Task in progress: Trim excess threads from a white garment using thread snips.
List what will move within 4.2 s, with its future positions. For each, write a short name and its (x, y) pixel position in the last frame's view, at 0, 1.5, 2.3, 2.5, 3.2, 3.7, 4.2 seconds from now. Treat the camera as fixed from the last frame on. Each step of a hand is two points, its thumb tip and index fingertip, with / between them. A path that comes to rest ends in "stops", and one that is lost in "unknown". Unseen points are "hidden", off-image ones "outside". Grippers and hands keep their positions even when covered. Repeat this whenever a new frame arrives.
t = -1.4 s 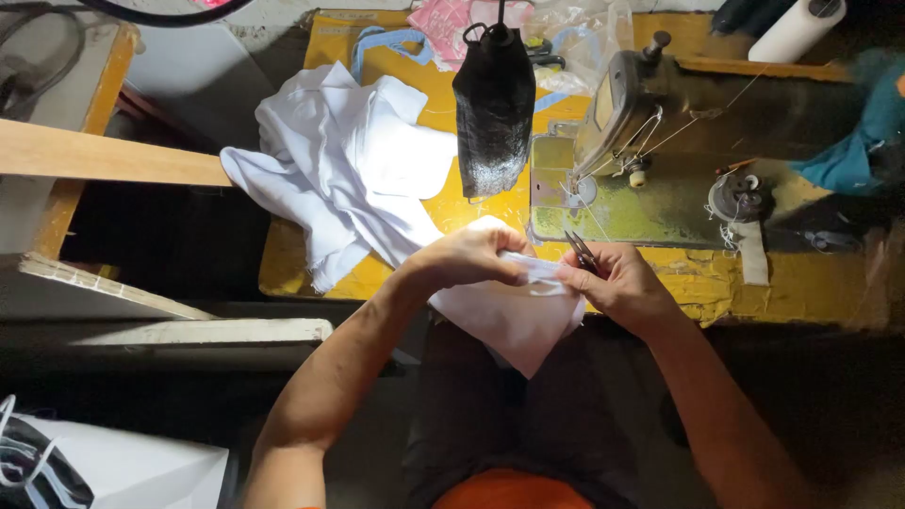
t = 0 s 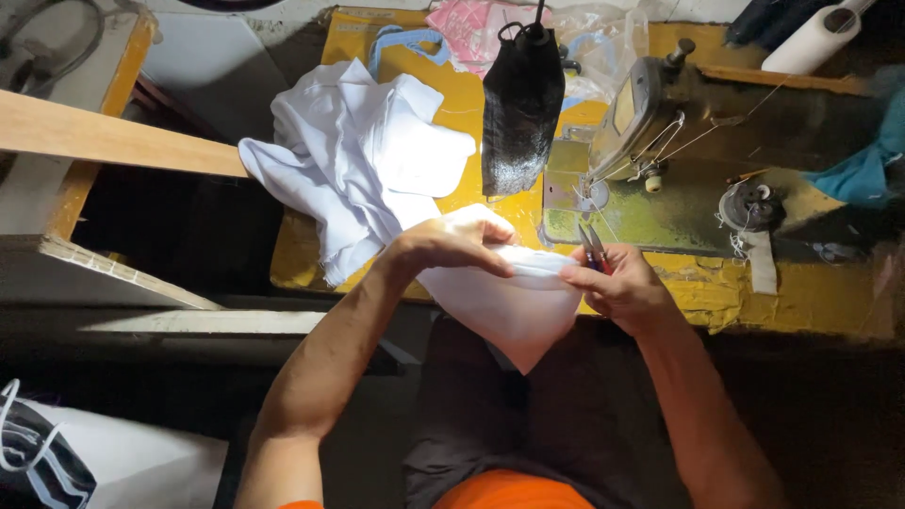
dark metal thread snips: (595, 249) (554, 278) (575, 267) (557, 275) (587, 255) (600, 291) (614, 319)
left hand: (513, 272)/(512, 264) (533, 266)/(527, 281) (526, 264)/(515, 276) (529, 265)/(516, 276) (513, 258)/(499, 270) (518, 291)/(514, 308) (540, 303)/(536, 311)
right hand: (561, 272)/(573, 275) (539, 281)/(554, 275) (556, 268)/(556, 271) (542, 275)/(546, 275) (552, 250)/(546, 244) (567, 277)/(572, 271) (577, 309)/(582, 304)

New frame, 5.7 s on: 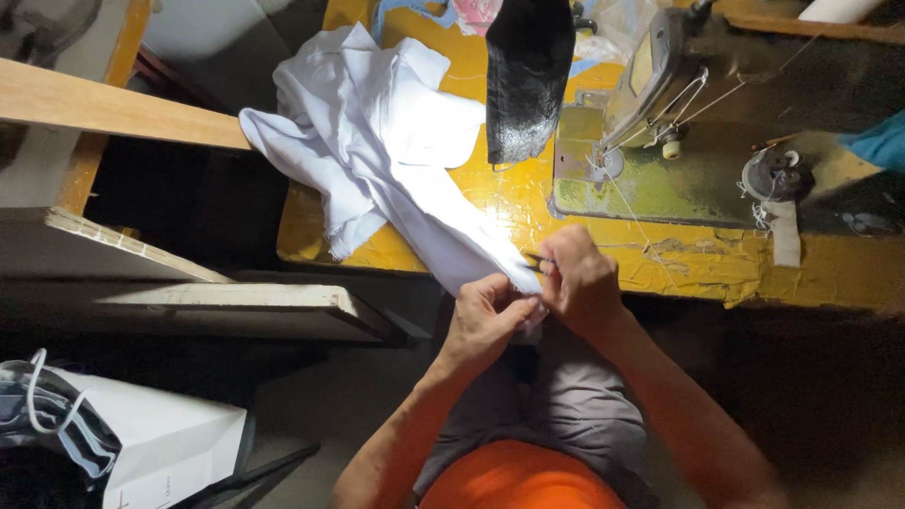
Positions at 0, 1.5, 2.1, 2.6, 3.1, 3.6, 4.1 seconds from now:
dark metal thread snips: (536, 263) (539, 299) (547, 311) (545, 302) (547, 292) (553, 298) (588, 264)
left hand: (538, 299)/(533, 303) (516, 311)/(514, 312) (511, 297)/(513, 300) (514, 303)/(514, 305) (512, 298)/(509, 303) (514, 296)/(512, 298) (510, 250)/(518, 251)
right hand: (548, 253)/(548, 257) (526, 307)/(529, 294) (509, 322)/(529, 290) (519, 298)/(512, 295) (537, 303)/(539, 285) (518, 325)/(537, 287) (559, 263)/(557, 271)

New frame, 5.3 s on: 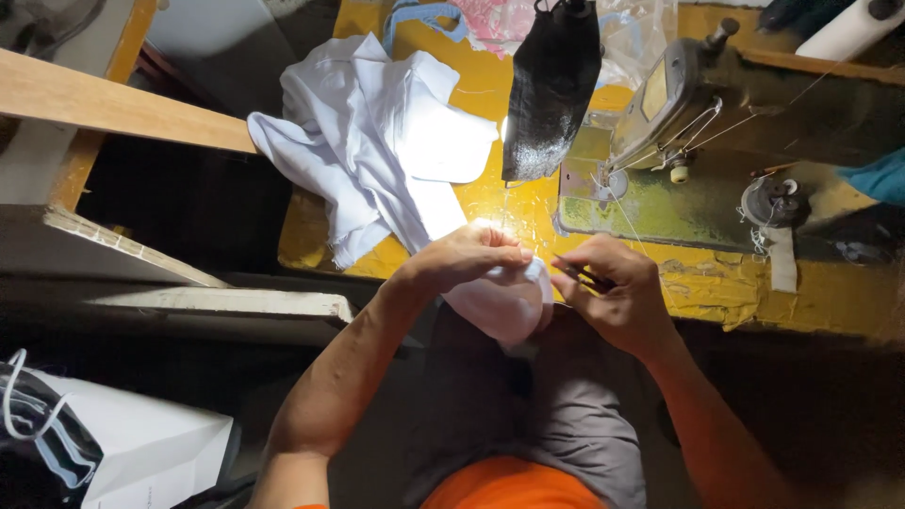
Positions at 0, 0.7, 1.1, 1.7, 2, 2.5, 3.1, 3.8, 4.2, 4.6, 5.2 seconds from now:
dark metal thread snips: (585, 276) (571, 247) (591, 262) (552, 258) (558, 237) (564, 262) (651, 273) (609, 272) (614, 274) (604, 274) (604, 273)
left hand: (532, 260)/(523, 276) (535, 260)/(524, 272) (520, 253)/(499, 262) (529, 254)/(510, 263) (529, 242)/(509, 253) (530, 223)/(518, 235) (573, 236)/(566, 247) (572, 242)/(565, 253) stops
right hand: (553, 278)/(556, 265) (544, 262)/(546, 276) (552, 262)/(553, 259) (534, 260)/(535, 272) (540, 256)/(539, 264) (543, 271)/(549, 288) (625, 270)/(636, 258) (587, 265)/(596, 267) (594, 265)/(602, 267) (585, 269)/(593, 269) (588, 270)/(596, 269)

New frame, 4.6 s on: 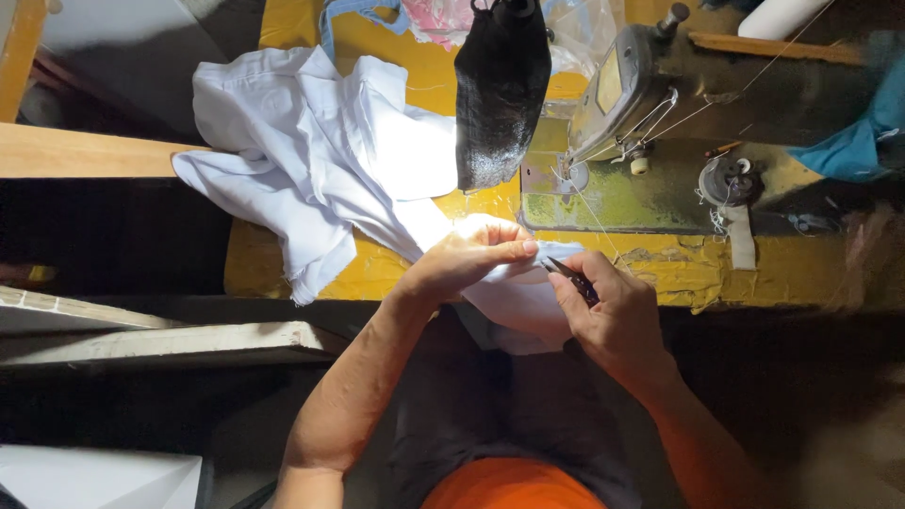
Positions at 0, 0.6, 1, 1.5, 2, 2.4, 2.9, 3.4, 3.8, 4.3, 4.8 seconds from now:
dark metal thread snips: (574, 279) (574, 278) (574, 277) (575, 278) (570, 278) (570, 277) (570, 276) (591, 254) (596, 288) (611, 276) (564, 282)
left hand: (536, 247)/(528, 262) (536, 249)/(533, 261) (538, 251)/(531, 264) (530, 248)/(527, 261) (531, 247)/(529, 259) (536, 250)/(532, 261) (533, 249)/(529, 260) (531, 263)/(528, 272) (530, 285)/(541, 329) (541, 267)/(534, 278) (541, 266)/(534, 274)
right hand: (555, 275)/(563, 274) (558, 276)/(566, 274) (556, 274)/(566, 274) (555, 274)/(560, 267) (554, 273)/(553, 266) (556, 274)/(555, 265) (557, 274)/(555, 265) (553, 262)/(566, 229) (561, 275)/(557, 266) (594, 271)/(587, 271) (549, 279)/(549, 276)

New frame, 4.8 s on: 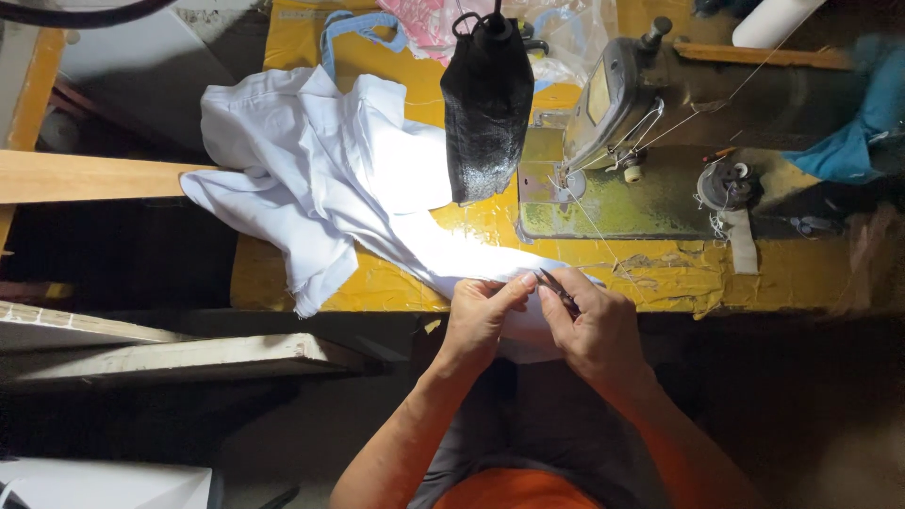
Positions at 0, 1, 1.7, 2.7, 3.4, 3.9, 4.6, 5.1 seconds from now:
dark metal thread snips: (559, 291) (549, 283) (558, 289) (559, 285) (606, 230) (552, 267) (548, 268) (542, 275)
left hand: (537, 276)/(530, 284) (540, 272)/(538, 273) (532, 277)/(525, 283) (529, 271)/(523, 279) (534, 267)/(526, 277) (515, 249)/(506, 272) (519, 262)/(509, 283) (518, 265)/(519, 283)
right hand: (544, 288)/(544, 285) (543, 281)/(538, 284) (545, 288)/(539, 286) (548, 285)/(542, 287) (592, 225)/(583, 242) (536, 269)/(541, 280) (533, 262)/(533, 280) (527, 275)/(531, 282)

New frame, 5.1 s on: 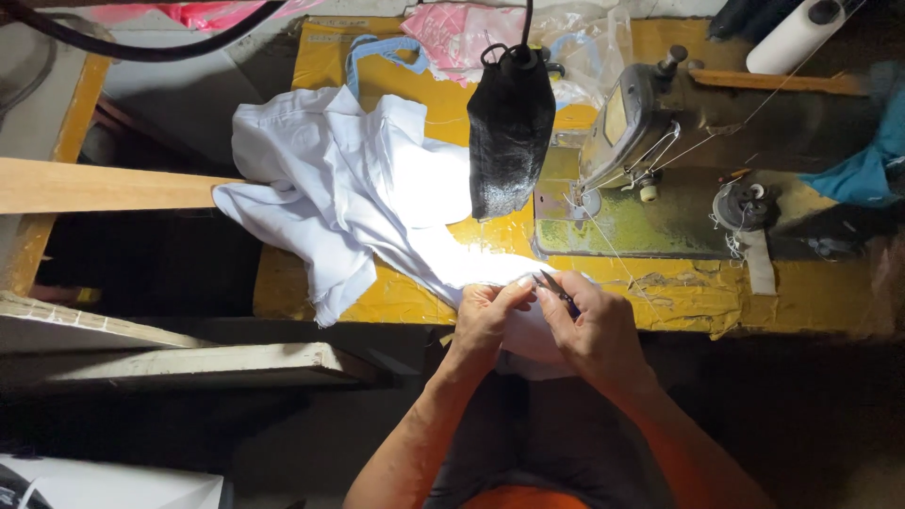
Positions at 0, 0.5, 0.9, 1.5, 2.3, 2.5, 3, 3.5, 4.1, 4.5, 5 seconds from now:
dark metal thread snips: (557, 291) (558, 292) (560, 291) (566, 289) (560, 292) (562, 291) (586, 287) (597, 295) (588, 275) (571, 295) (557, 293)
left hand: (534, 281)/(534, 298) (535, 282)/(533, 302) (540, 281)/(539, 300) (537, 278)/(536, 299) (537, 277)/(536, 300) (535, 280)/(535, 299) (536, 287)/(533, 305) (527, 290)/(529, 304) (519, 275)/(528, 284) (516, 277)/(518, 284) (511, 276)/(513, 282)
right hand: (542, 291)/(546, 298) (545, 292)/(543, 295) (547, 288)/(544, 292) (559, 286)/(554, 295) (550, 289)/(551, 296) (553, 288)/(550, 295) (556, 292)/(565, 286) (570, 289)/(566, 282) (558, 283)/(560, 290) (549, 293)/(557, 293) (535, 291)/(544, 294)

